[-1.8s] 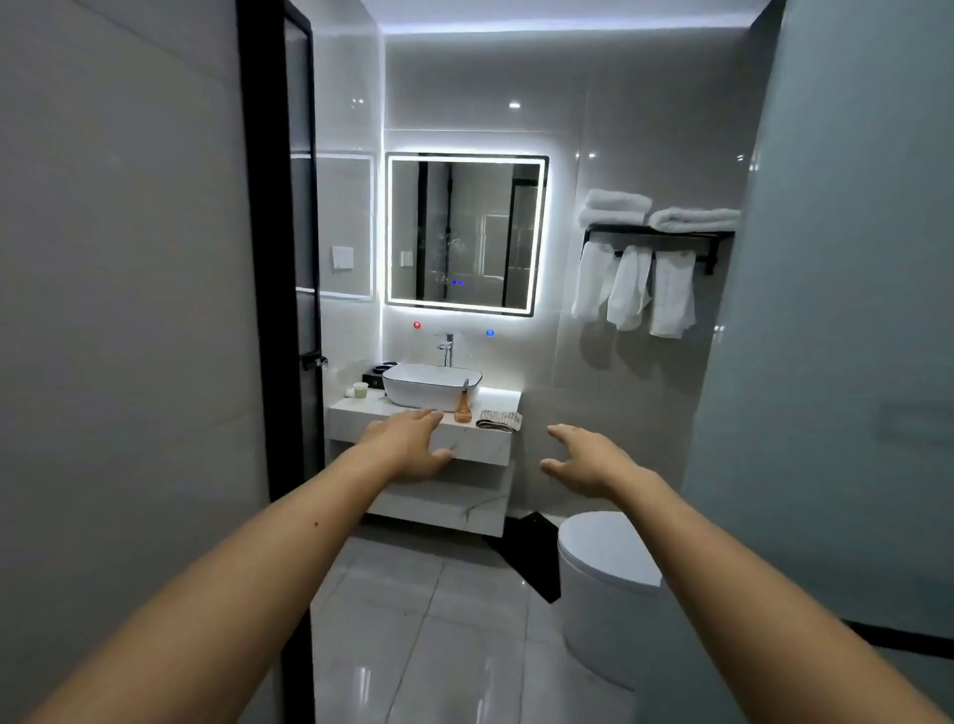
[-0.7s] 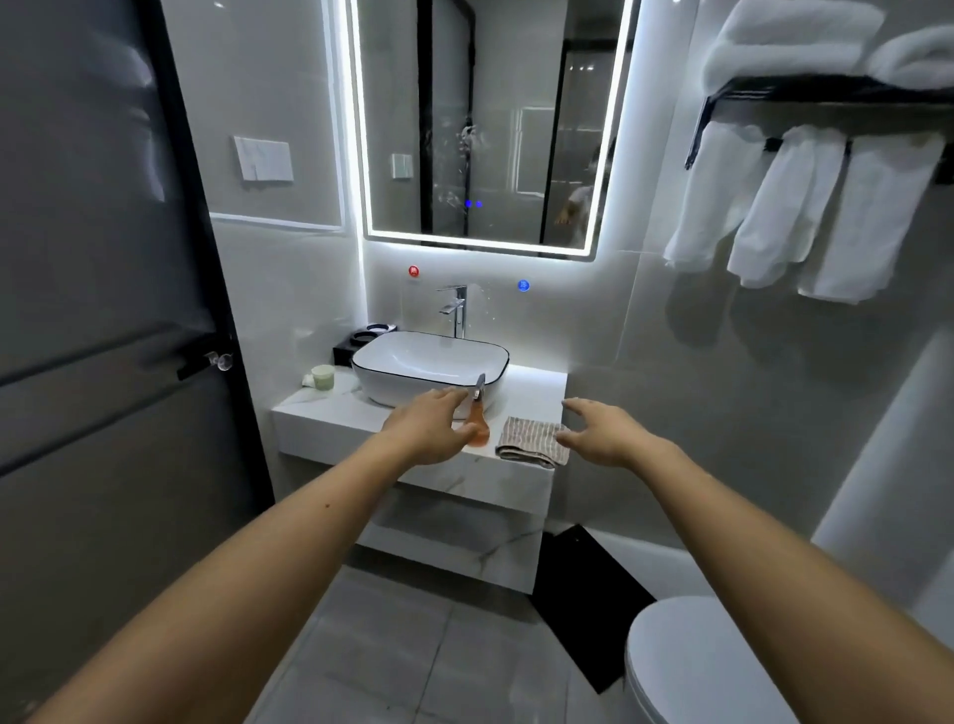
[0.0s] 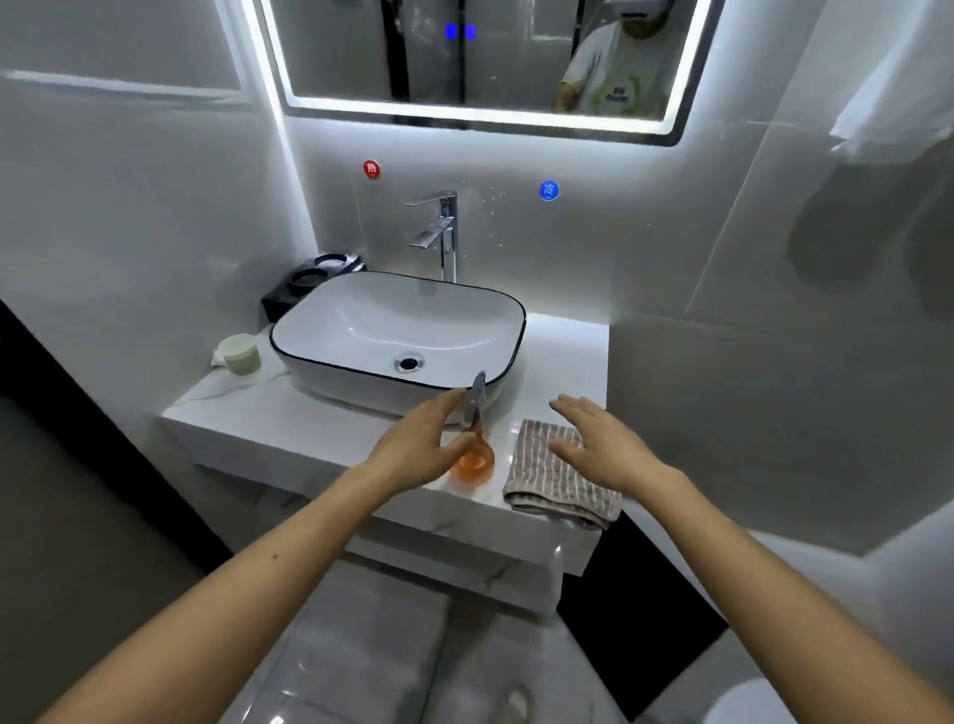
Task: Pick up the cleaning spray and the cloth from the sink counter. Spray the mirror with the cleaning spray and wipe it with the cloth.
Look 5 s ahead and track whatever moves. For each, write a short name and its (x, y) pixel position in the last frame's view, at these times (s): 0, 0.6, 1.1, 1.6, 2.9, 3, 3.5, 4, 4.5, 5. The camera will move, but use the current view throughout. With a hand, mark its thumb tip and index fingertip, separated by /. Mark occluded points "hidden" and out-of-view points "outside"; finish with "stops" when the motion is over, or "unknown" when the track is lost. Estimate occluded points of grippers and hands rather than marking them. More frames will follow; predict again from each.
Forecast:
orange spray bottle: (473, 442) (474, 437) (480, 443) (491, 446) (525, 204) (521, 191) (470, 163) (420, 113) (454, 56) (465, 44)
brown striped cloth: (559, 475) (559, 475) (567, 466) (568, 442) (592, 182) (589, 170) (539, 139) (509, 84) (529, 37) (538, 24)
left hand: (478, 432)/(465, 380) (498, 429)/(485, 364) (493, 428)/(499, 373) (511, 403)/(503, 382) (560, 136)/(548, 115) (554, 118)/(542, 98) (487, 88)/(485, 73) (438, 39)/(442, 25) outside outside
right hand: (547, 438)/(548, 392) (536, 487)/(537, 439) (533, 501)/(533, 454) (567, 450)/(546, 419) (602, 132)/(596, 132) (598, 119)/(591, 120) (540, 88)/(537, 87) (497, 33)/(501, 29) outside outside

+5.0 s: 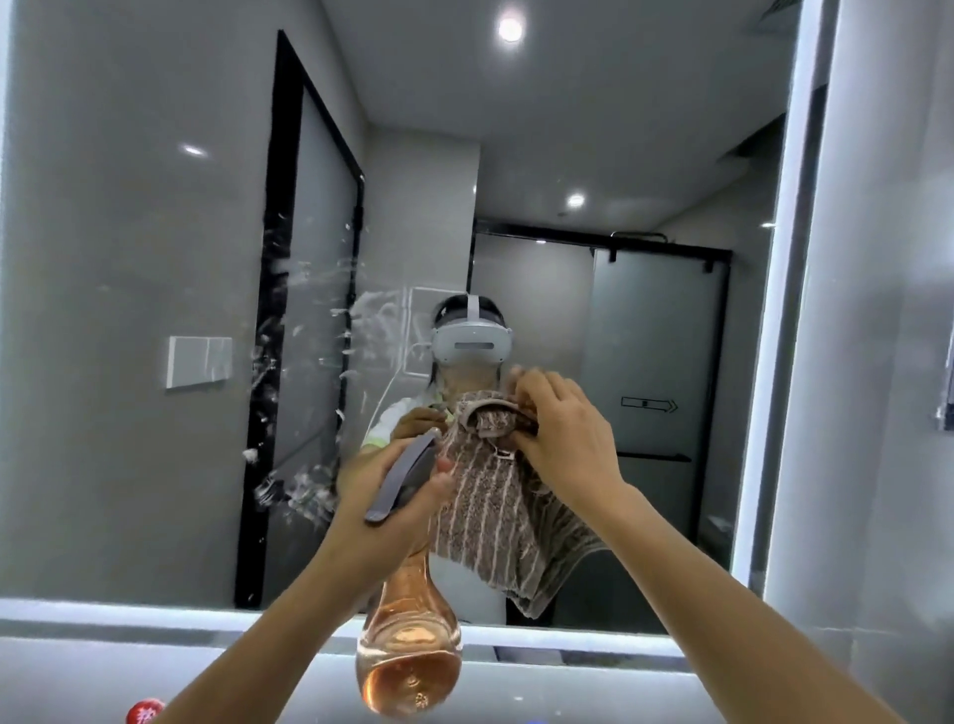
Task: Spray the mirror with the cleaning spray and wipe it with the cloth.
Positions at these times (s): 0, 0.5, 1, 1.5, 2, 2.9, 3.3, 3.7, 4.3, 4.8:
orange spray bottle: (410, 594) (388, 621) (393, 641) (398, 639) (411, 602) (379, 584) (330, 543) (343, 517) (325, 507) (282, 488)
brown striped cloth: (514, 505) (507, 502) (524, 494) (533, 485) (531, 483) (517, 469) (490, 446) (490, 446) (491, 448) (451, 384)
left hand: (452, 472)/(458, 456) (445, 492)/(451, 479) (452, 505)/(457, 495) (449, 508)/(457, 478) (451, 492)/(458, 465) (407, 441)/(414, 436) (373, 404)/(389, 404) (379, 382)/(380, 415) (374, 379)/(382, 406) (331, 355)/(341, 376)
right hand: (512, 443)/(516, 399) (520, 424)/(516, 418) (504, 457)/(519, 395) (490, 470)/(508, 426) (497, 466)/(510, 429) (442, 465)/(473, 411) (418, 446)/(456, 385) (416, 454)/(453, 393) (421, 452)/(455, 392) (378, 376)/(402, 325)

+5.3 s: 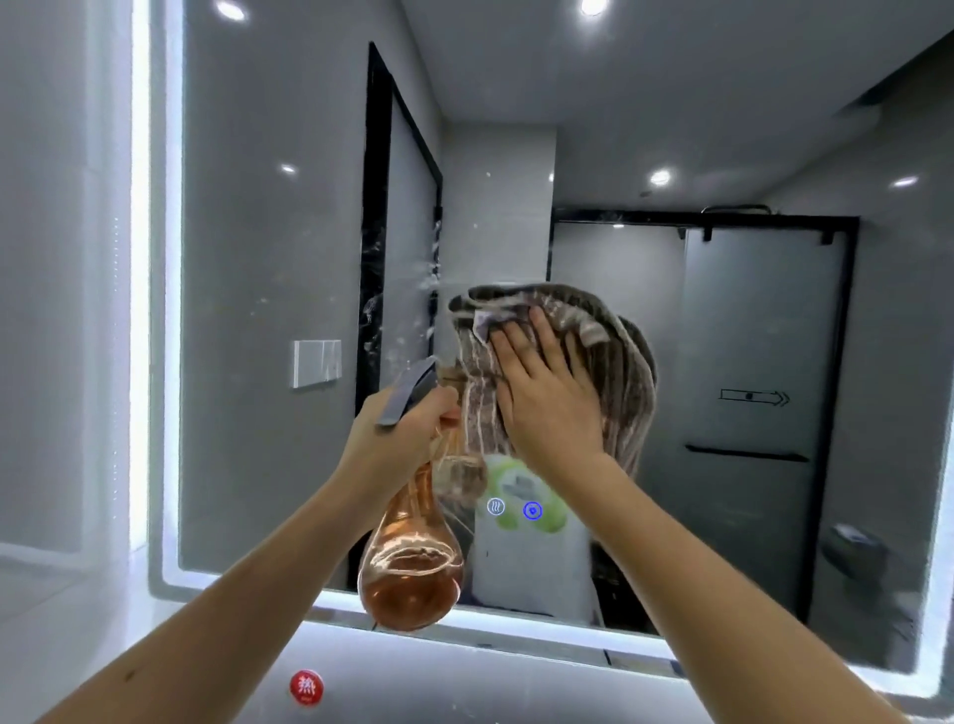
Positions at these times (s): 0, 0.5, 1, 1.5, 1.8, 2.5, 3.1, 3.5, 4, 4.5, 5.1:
orange spray bottle: (413, 518) (414, 506) (412, 504) (370, 528) (370, 512) (361, 509) (220, 518) (206, 502) (185, 509) (158, 501) (232, 510)
brown striped cloth: (552, 378) (560, 443) (548, 447) (510, 442) (506, 404) (507, 453) (424, 439) (389, 409) (361, 420) (357, 371) (394, 359)
left hand: (456, 389)/(465, 412) (461, 387)/(454, 414) (458, 383)/(454, 406) (417, 406)/(414, 424) (405, 391)/(401, 410) (399, 395)/(405, 418) (280, 397)/(289, 413) (266, 387)/(270, 396) (254, 385)/(253, 407) (213, 385)/(213, 402) (278, 389)/(282, 405)
right hand: (504, 375)/(504, 333) (509, 444)/(508, 391) (506, 454)/(497, 402) (479, 449)/(468, 401) (457, 402)/(461, 346) (461, 460)/(466, 399) (379, 449)/(389, 398) (336, 408)/(351, 351) (315, 429)/(325, 375) (309, 385)/(320, 321) (338, 368)/(352, 297)

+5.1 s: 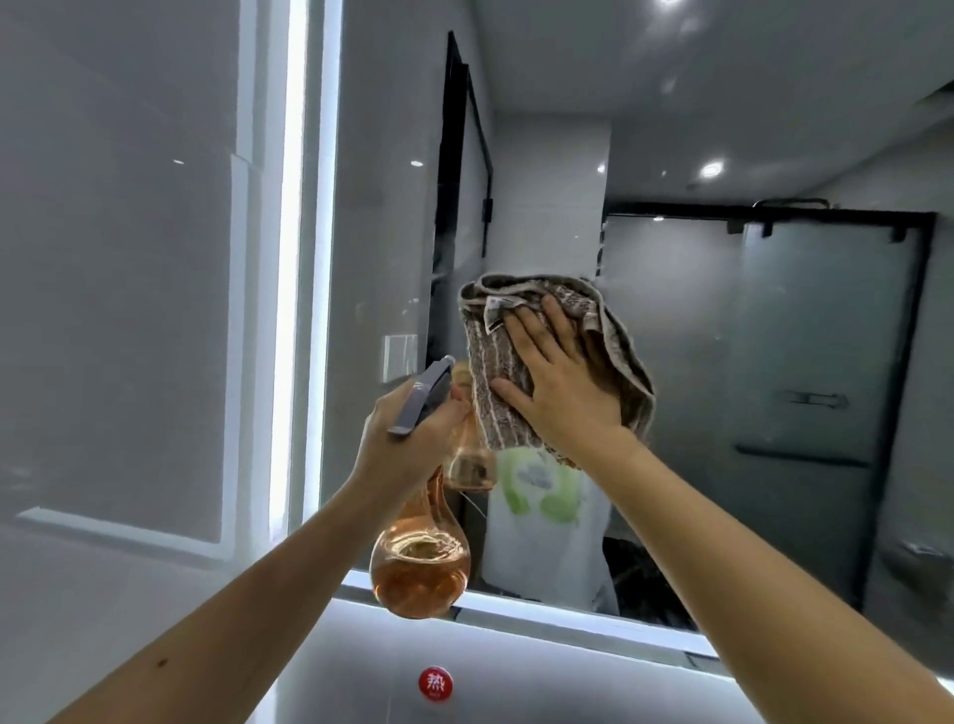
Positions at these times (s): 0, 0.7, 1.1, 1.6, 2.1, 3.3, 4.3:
orange spray bottle: (420, 514) (790, 577) (771, 575) (464, 527) (332, 444) (284, 471) (287, 427)
brown striped cloth: (555, 363) (947, 458) (944, 449) (625, 378) (457, 313) (414, 351) (404, 285)
left hand: (458, 393)/(455, 409) (799, 456)/(806, 470) (794, 451)/(794, 461) (494, 407)/(506, 417) (361, 346)/(354, 342) (308, 361)/(313, 370) (311, 318)/(317, 318)
right hand: (494, 371)/(511, 298) (887, 448)/(878, 378) (869, 443)/(874, 376) (549, 382)/(566, 314) (393, 323)/(403, 258) (357, 354)/(361, 299) (355, 281)/(356, 233)

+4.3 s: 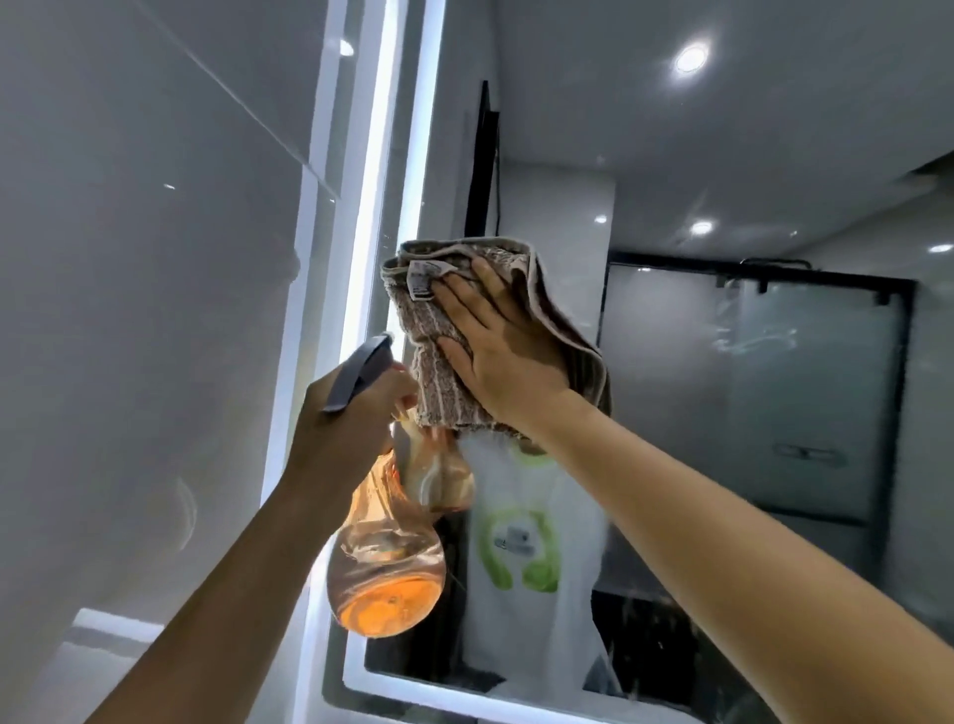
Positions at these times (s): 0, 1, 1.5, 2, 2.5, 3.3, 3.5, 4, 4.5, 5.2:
orange spray bottle: (383, 515) (604, 516) (841, 608) (814, 536) (776, 546) (685, 559) (639, 526) (611, 541) (579, 557) (543, 519)
brown striped cloth: (493, 336) (726, 344) (953, 426) (939, 423) (883, 409) (882, 413) (788, 354) (768, 433) (742, 430) (733, 348)
left hand: (418, 376)/(420, 376) (663, 371)/(633, 384) (817, 443)/(902, 465) (827, 392)/(864, 414) (774, 400)/(834, 420) (692, 409)/(714, 427) (674, 383)/(685, 399) (653, 392)/(632, 417) (614, 410)/(603, 432) (569, 381)/(585, 389)
right hand: (441, 329)/(441, 275) (681, 333)/(683, 268) (888, 405)/(888, 341) (871, 407)/(883, 339) (807, 393)/(814, 323) (820, 389)/(801, 329) (736, 341)/(729, 276) (711, 413)/(685, 358) (685, 432)/(673, 361) (614, 382)/(628, 276)

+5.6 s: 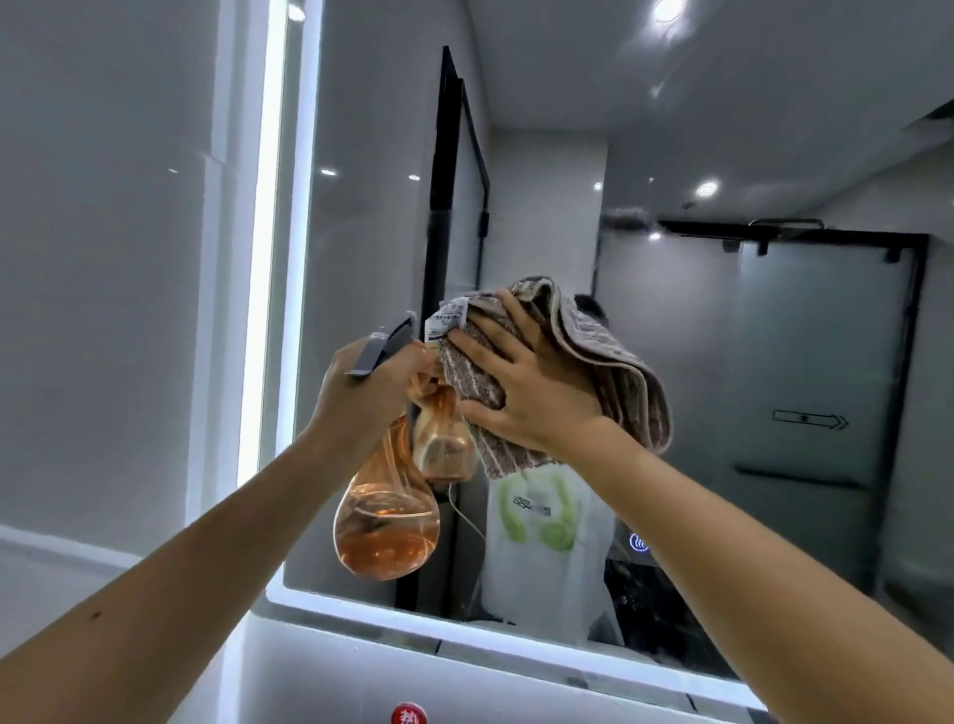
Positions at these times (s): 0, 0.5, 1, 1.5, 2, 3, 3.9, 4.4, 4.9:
orange spray bottle: (386, 472) (429, 454) (535, 472) (683, 467) (692, 419) (614, 354) (566, 342) (687, 360) (822, 382)
brown striped cloth: (544, 376) (589, 285) (680, 299) (919, 337) (912, 332) (864, 311) (700, 232) (899, 220) outside
left hand: (427, 346)/(429, 357) (470, 329)/(464, 347) (554, 345)/(578, 355) (711, 326)/(726, 332) (717, 278)/(750, 283) (644, 240)/(670, 242) (591, 225)/(611, 221) (705, 240)/(743, 242) (846, 239)/(888, 246)
right hand: (459, 402)/(453, 330) (492, 269)/(506, 195) (611, 275)/(615, 210) (847, 314)/(836, 237) (835, 313)/(819, 236) (766, 295)/(768, 216) (623, 206)/(624, 136) (835, 179)/(850, 109) (918, 230)/(939, 158)

